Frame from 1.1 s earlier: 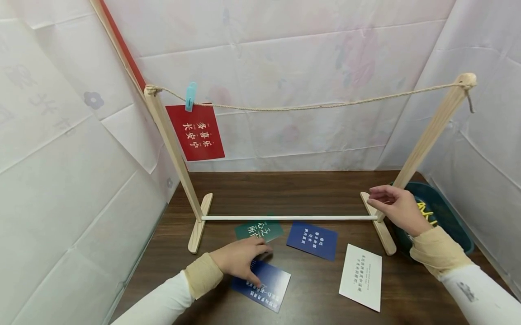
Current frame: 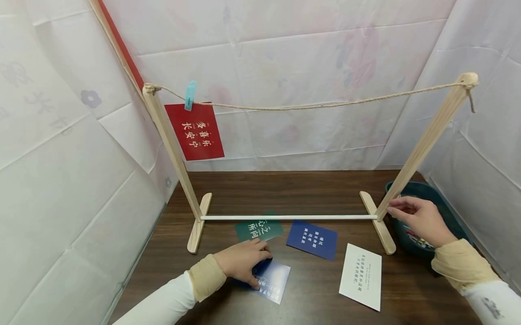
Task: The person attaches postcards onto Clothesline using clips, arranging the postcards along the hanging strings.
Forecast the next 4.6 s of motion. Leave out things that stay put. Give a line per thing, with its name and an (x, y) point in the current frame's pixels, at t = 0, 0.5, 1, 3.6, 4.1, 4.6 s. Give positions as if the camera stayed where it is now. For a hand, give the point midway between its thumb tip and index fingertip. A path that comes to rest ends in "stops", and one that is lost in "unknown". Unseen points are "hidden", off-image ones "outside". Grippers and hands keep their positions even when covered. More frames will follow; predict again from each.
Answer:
navy postcard with white text and gold script: (265, 279) (266, 276) (265, 275) (263, 232) (259, 210) (257, 196)
left hand: (259, 275) (259, 275) (259, 269) (251, 228) (245, 209) (240, 196)
right hand: (384, 207) (394, 207) (403, 209) unknown

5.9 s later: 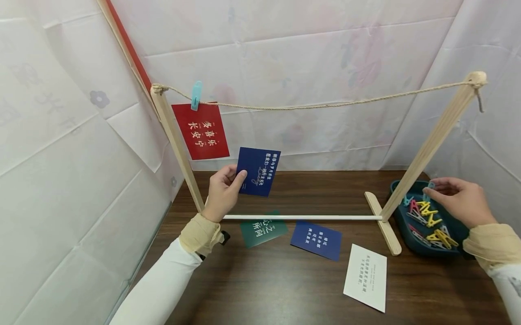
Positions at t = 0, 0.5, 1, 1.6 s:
navy postcard with white text and gold script: (258, 172) (254, 163) (251, 157) (248, 150)
light blue plastic clip: (431, 186) (432, 184) (430, 183) (412, 175)
left hand: (239, 171) (236, 162) (232, 157) (229, 151)
right hand: (424, 187) (426, 185) (427, 183) (409, 177)

